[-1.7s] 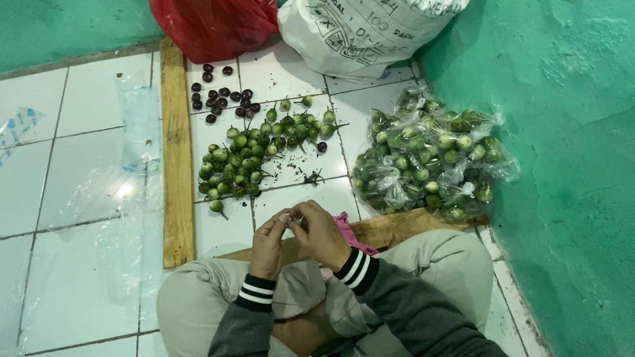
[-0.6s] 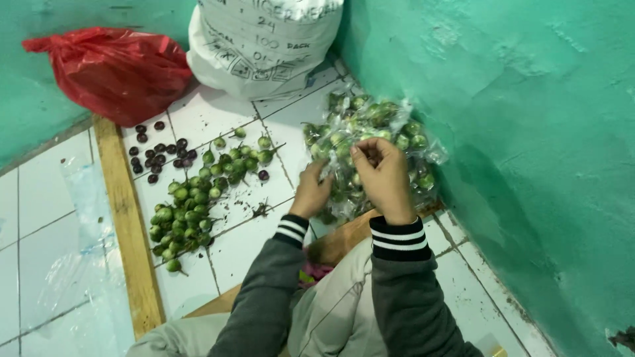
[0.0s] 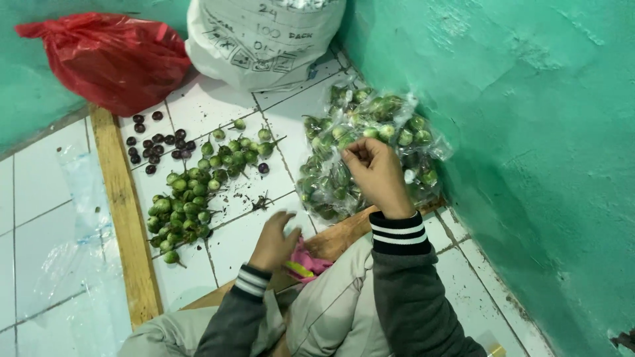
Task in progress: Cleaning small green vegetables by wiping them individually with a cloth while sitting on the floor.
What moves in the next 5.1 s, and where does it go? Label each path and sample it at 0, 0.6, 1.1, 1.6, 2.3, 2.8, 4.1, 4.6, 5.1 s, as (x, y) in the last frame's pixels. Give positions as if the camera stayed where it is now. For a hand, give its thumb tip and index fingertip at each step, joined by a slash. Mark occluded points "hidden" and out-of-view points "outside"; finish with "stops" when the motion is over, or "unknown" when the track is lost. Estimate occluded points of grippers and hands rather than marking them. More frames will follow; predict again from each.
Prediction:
pink cloth with yellow trim: (307, 263) (289, 266) (288, 264) (242, 267) (248, 273) (252, 253) (236, 241) (237, 231) (252, 226)
small green eggplant: hidden hidden hidden hidden hidden (155, 210) hidden (222, 260) (220, 248)
left hand: (299, 229)/(295, 213) (267, 270)/(269, 267) (264, 269)/(268, 264) (221, 269)/(228, 267) (235, 261)/(239, 255) (158, 219)/(147, 204) (240, 261)/(230, 249) (238, 247)/(240, 242) (232, 249)/(227, 233)
right hand: (344, 152)/(346, 154) (275, 256)/(283, 241) (280, 260)/(287, 250) (237, 271)/(239, 267) (216, 261)/(234, 246) (243, 223)/(235, 229) (239, 244)/(232, 238) (233, 238)/(237, 218) (237, 233)/(238, 225)

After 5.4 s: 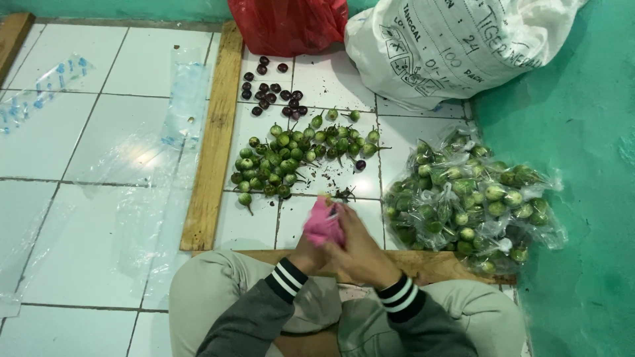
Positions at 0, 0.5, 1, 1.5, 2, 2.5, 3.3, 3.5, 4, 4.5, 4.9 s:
pink cloth with yellow trim: (323, 224) (349, 205) (344, 208) (352, 203) (350, 204) (351, 201) (353, 202) (350, 204) (336, 206) (379, 192) (379, 190)
small green eggplant: (328, 216) (338, 221) (338, 217) (337, 213) hidden hidden (338, 209) (333, 215) (327, 223) (322, 229) (320, 250)
left hand: (350, 229)/(342, 206) (339, 239)/(328, 192) (334, 230)/(324, 188) (330, 227)/(327, 234) (345, 234)/(340, 240) (348, 219)/(352, 244) (338, 220)/(333, 225) (344, 220)/(339, 212) (335, 231)/(336, 202) (328, 233)/(323, 218) (324, 260)/(320, 244)
right hand: (318, 248)/(324, 209) (349, 204)/(346, 222) (332, 218)/(334, 231) (350, 212)/(345, 227) (349, 212)/(352, 225) (349, 202)/(345, 227) (344, 210)/(346, 223) (344, 213)/(345, 229) (333, 215)/(337, 212) (372, 190)/(374, 207) (374, 194)/(374, 204)

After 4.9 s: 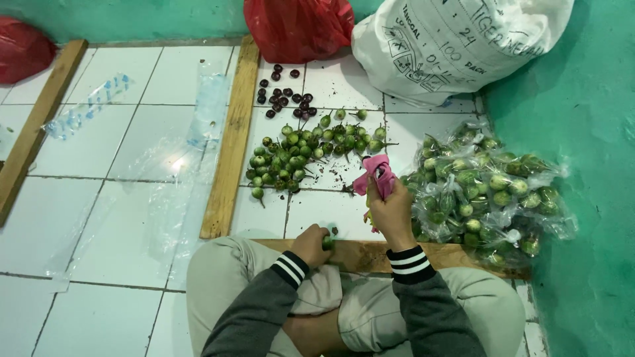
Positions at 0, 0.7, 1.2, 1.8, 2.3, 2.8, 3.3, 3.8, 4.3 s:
pink cloth with yellow trim: (375, 179) (370, 183) (355, 183) (356, 178) (327, 190) (359, 185) (388, 181) (348, 197) (355, 192)
left hand: (331, 251)/(328, 237) (308, 218)/(301, 203) (295, 173)/(289, 184) (295, 159)/(297, 166) (327, 205)/(330, 198) (336, 208)/(342, 195) (336, 210)/(338, 192) (341, 213)/(341, 194) (336, 196)/(340, 191)
right hand: (370, 183)/(371, 193) (363, 185)/(378, 177) (345, 188)/(356, 179) (350, 182)/(349, 184) (322, 203)/(327, 182) (363, 180)/(356, 192) (407, 166)/(396, 166) (346, 190)/(343, 201) (355, 188)/(353, 207)

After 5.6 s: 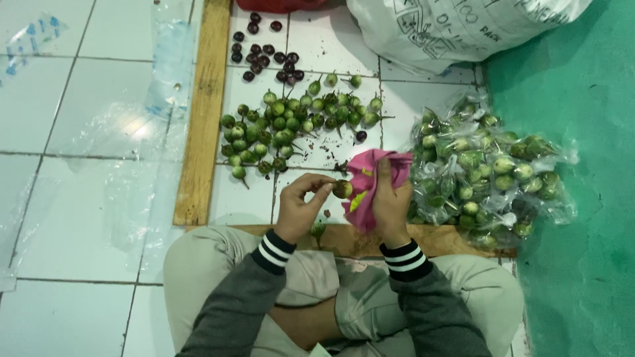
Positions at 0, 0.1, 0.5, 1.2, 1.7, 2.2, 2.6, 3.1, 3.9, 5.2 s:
pink cloth with yellow trim: (373, 184) (375, 180) (377, 177) (381, 174) (375, 177) (362, 180) (357, 175) (348, 195) (339, 218) (318, 231)
small green eggplant: (317, 229) (317, 229) (317, 229) (318, 209) (312, 213) stops
small brownish-green eggplant: (341, 188) (339, 193) (334, 205) stops
small green eggplant: hidden hidden hidden hidden (280, 163) (276, 164) (302, 157) (308, 172) (320, 200) hidden
left hand: (330, 183)/(333, 177) (330, 184)/(333, 182) (328, 198)/(331, 196) (314, 215)/(314, 207) (305, 189)/(292, 181) (273, 160)/(269, 158) (292, 155)/(295, 154) (331, 191)/(333, 191) (311, 208)/(315, 208) (307, 226)/(310, 233)
right hand: (379, 159)/(375, 174) (380, 162)/(377, 173) (376, 159)/(374, 180) (381, 159)/(377, 171) (377, 161)/(373, 177) (362, 164)/(357, 182) (357, 163)/(341, 186) (342, 179)/(349, 203) (335, 196)/(322, 211) (313, 235)/(325, 235)

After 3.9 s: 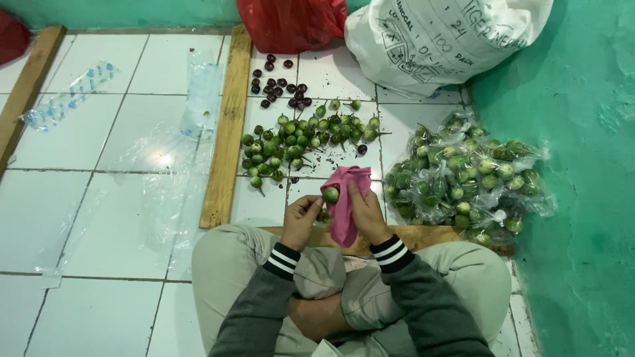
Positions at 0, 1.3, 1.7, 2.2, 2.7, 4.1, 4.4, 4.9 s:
pink cloth with yellow trim: (346, 201) (329, 219) (331, 214) (337, 215) (349, 207) (367, 203) (338, 218) (389, 197)
small green eggplant: (330, 194) hidden hidden hidden (331, 205) (337, 208) (332, 204) (323, 198)
left hand: (323, 199)/(326, 201) (320, 218)/(322, 224) (323, 217)/(326, 226) (327, 216)/(329, 222) (323, 212)/(326, 218) (326, 213)/(330, 223) (329, 218)/(332, 228) (316, 205)/(316, 210)
right hand: (342, 182)/(332, 197) (325, 221)/(335, 222) (331, 212)/(337, 220) (331, 212)/(331, 208) (347, 200)/(340, 213) (366, 204)/(364, 199) (340, 212)/(329, 204) (397, 181)/(386, 189)

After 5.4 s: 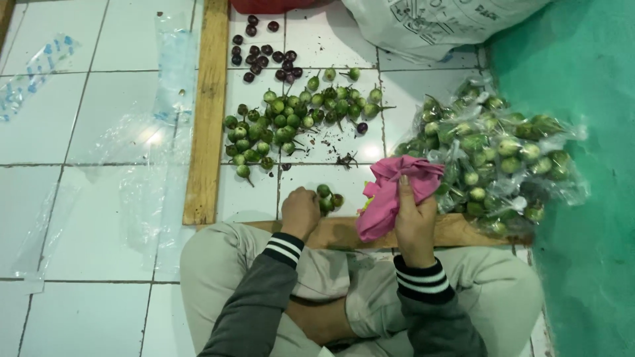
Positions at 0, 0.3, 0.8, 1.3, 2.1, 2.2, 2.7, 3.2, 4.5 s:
pink cloth with yellow trim: (397, 193) (391, 198) (384, 200) (375, 201) (373, 221) (367, 225) (380, 217) stops
small pale green eggplant: (288, 148) (288, 148) (289, 146) (286, 149) (303, 149) stops
empty clear plastic bag: (171, 216) (171, 216) (171, 216) (171, 216) (171, 216) (171, 216) (171, 216) (171, 216) (155, 194)
left hand: (316, 200)/(313, 203) (312, 204)/(309, 205) (297, 149)/(284, 145) (291, 151)/(284, 149) (293, 176)/(287, 171) (279, 176)/(272, 173) (168, 240)/(140, 252) (164, 252)/(162, 253) (121, 223)/(119, 225)
right hand: (404, 184)/(402, 173) (396, 188)/(392, 182) (388, 180)/(385, 181) (373, 184)/(371, 186) (356, 218)/(376, 208) (354, 223)/(372, 211) (320, 219)/(324, 208) (176, 252)/(174, 246) (130, 215)/(123, 215)

